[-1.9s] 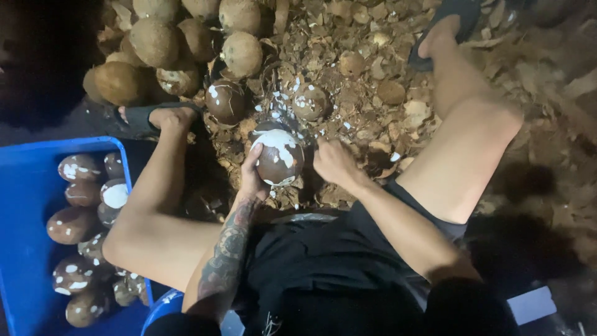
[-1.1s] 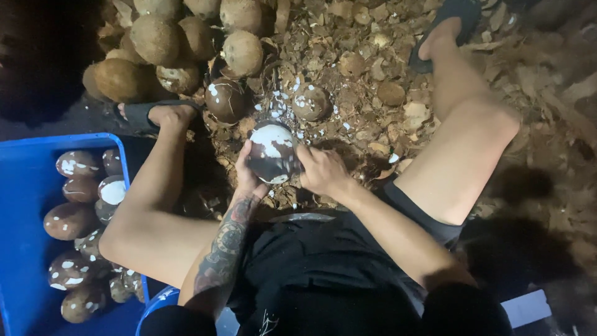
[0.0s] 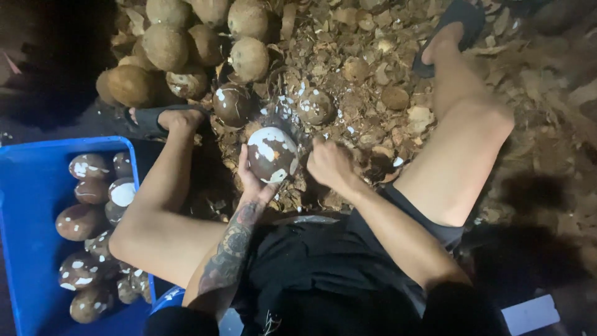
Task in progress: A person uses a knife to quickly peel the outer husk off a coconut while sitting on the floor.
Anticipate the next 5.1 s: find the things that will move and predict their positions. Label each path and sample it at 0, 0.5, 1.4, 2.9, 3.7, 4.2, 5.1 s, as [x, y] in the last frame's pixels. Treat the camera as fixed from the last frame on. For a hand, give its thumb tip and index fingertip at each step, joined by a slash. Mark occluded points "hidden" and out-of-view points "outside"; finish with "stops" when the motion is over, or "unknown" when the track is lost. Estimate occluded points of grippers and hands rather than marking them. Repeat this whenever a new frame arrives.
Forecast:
dark-bladed knife: [304, 143] [301, 148] [301, 146] [300, 151] [288, 163] [303, 143] [303, 141]
left hand: [242, 143]/[268, 141] [244, 142]/[270, 141] [250, 136]/[270, 139] [258, 141]/[258, 141] [256, 144]/[249, 140] [250, 143]/[249, 140] [250, 149]/[255, 143]
right hand: [312, 158]/[316, 150] [312, 161]/[310, 154] [315, 159]/[315, 152] [322, 161]/[320, 162] [301, 168]/[297, 152] [309, 156]/[310, 151] [318, 154]/[319, 147]

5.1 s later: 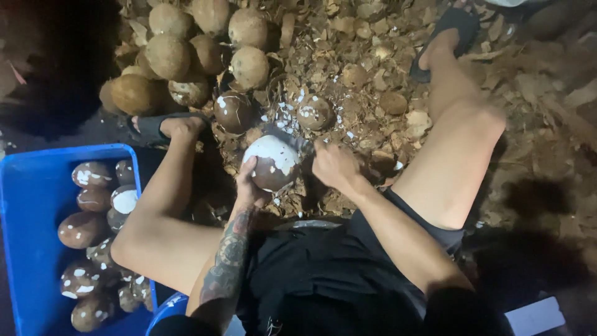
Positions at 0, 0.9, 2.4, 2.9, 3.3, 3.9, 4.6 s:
dark-bladed knife: [306, 147] [299, 159] [301, 156] [300, 151] [297, 156] [291, 156] [300, 157]
left hand: [254, 154]/[259, 149] [246, 156]/[266, 150] [246, 159]/[264, 149] [227, 157]/[249, 147] [240, 154]/[259, 146] [234, 149]/[257, 141] [242, 153]/[260, 146]
right hand: [321, 159]/[322, 152] [309, 166]/[307, 150] [309, 168]/[309, 168] [303, 163]/[308, 156] [306, 170]/[305, 159] [299, 174]/[298, 166] [307, 171]/[304, 168]

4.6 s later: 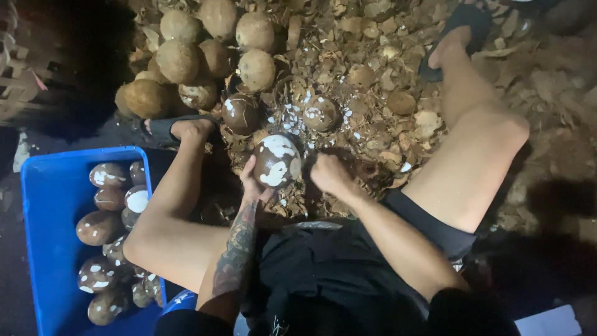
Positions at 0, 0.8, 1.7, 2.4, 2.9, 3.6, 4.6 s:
dark-bladed knife: [309, 159] [307, 159] [316, 146] [305, 158] [306, 155] [315, 146] [302, 174]
left hand: [252, 155]/[270, 148] [259, 154]/[275, 148] [255, 148]/[276, 143] [271, 151]/[274, 143] [267, 148]/[264, 137] [259, 154]/[268, 145] [262, 145]/[278, 142]
right hand: [316, 172]/[314, 170] [316, 172]/[315, 162] [319, 164]/[320, 161] [317, 172]/[314, 162] [315, 171]/[315, 164] [322, 163]/[323, 161] [311, 173]/[308, 162]

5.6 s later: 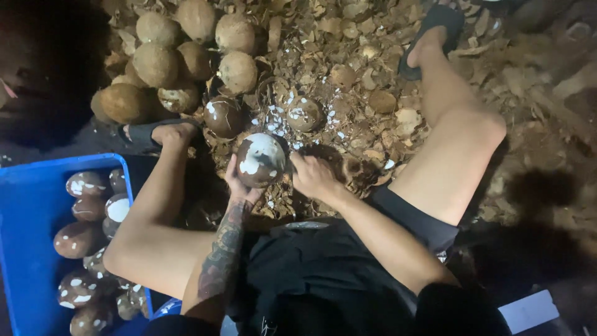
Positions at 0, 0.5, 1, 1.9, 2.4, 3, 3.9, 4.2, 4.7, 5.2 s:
dark-bladed knife: [287, 161] [307, 142] [293, 166] [296, 155] [300, 157] [285, 168] [303, 156] [298, 156] [282, 171] [297, 157]
left hand: [232, 153]/[255, 146] [216, 160]/[256, 142] [245, 152]/[264, 150] [245, 150]/[262, 149] [247, 149]/[257, 149] [235, 149]/[256, 144] [237, 155]/[263, 150] [234, 155]/[259, 149] [223, 152]/[254, 145] [232, 156]/[258, 153]
right hand: [296, 171]/[292, 162] [309, 159]/[313, 161] [305, 176]/[303, 164] [307, 169]/[308, 163] [310, 178]/[311, 169] [292, 175]/[290, 166] [309, 168]/[315, 173] [304, 171]/[306, 170] [292, 180]/[287, 166] [304, 172]/[306, 172]

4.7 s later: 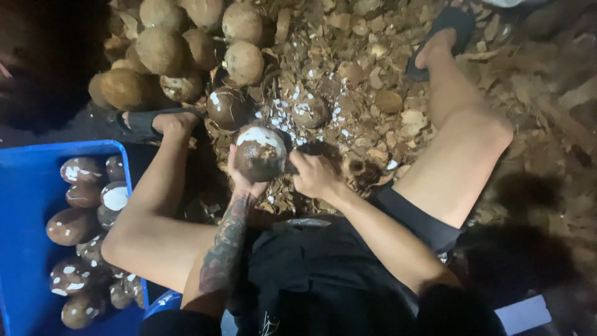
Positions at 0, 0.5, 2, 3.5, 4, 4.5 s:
dark-bladed knife: [285, 165] [301, 152] [300, 145] [286, 186] [305, 145] [286, 175]
right hand: [296, 174]/[291, 160] [308, 167]/[310, 167] [306, 163]/[307, 156] [292, 187]/[289, 170] [309, 159]/[309, 154] [296, 176]/[290, 166]

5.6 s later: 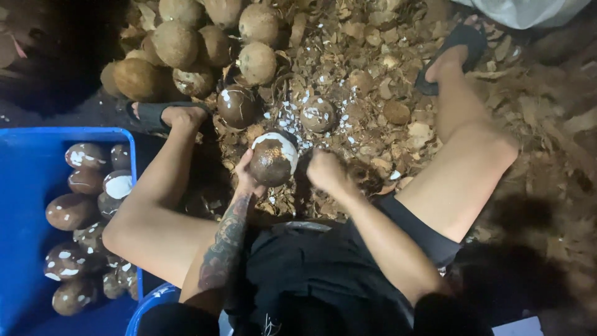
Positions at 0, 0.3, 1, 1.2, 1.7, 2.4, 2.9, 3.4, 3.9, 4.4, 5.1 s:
partly peeled coconut: [273, 159] [281, 159] [269, 145] [283, 143] [281, 147] [263, 157] [280, 164] [284, 168] [290, 176] [292, 173] [286, 171]
dark-bladed knife: [306, 153] [318, 168] [321, 166] [311, 167] [312, 161] [310, 155] [320, 160] [311, 183] [323, 169] [313, 185] [310, 169]
left hand: [246, 149]/[266, 143] [250, 156]/[265, 129] [243, 135]/[256, 124] [247, 142]/[262, 117] [248, 139]/[266, 128] [224, 145]/[256, 132] [259, 152]/[278, 140] [279, 168]/[288, 140] [289, 178]/[295, 148] [294, 175]/[293, 148] [290, 163]/[285, 150]
right hand: [316, 161]/[316, 151] [317, 136]/[305, 155] [309, 142]/[304, 151] [320, 126]/[294, 161] [309, 126]/[294, 152] [298, 153]/[300, 175] [321, 165]/[320, 161] [320, 185]/[314, 175] [325, 171]/[328, 167] [329, 185]/[321, 175] [317, 175]/[318, 174]

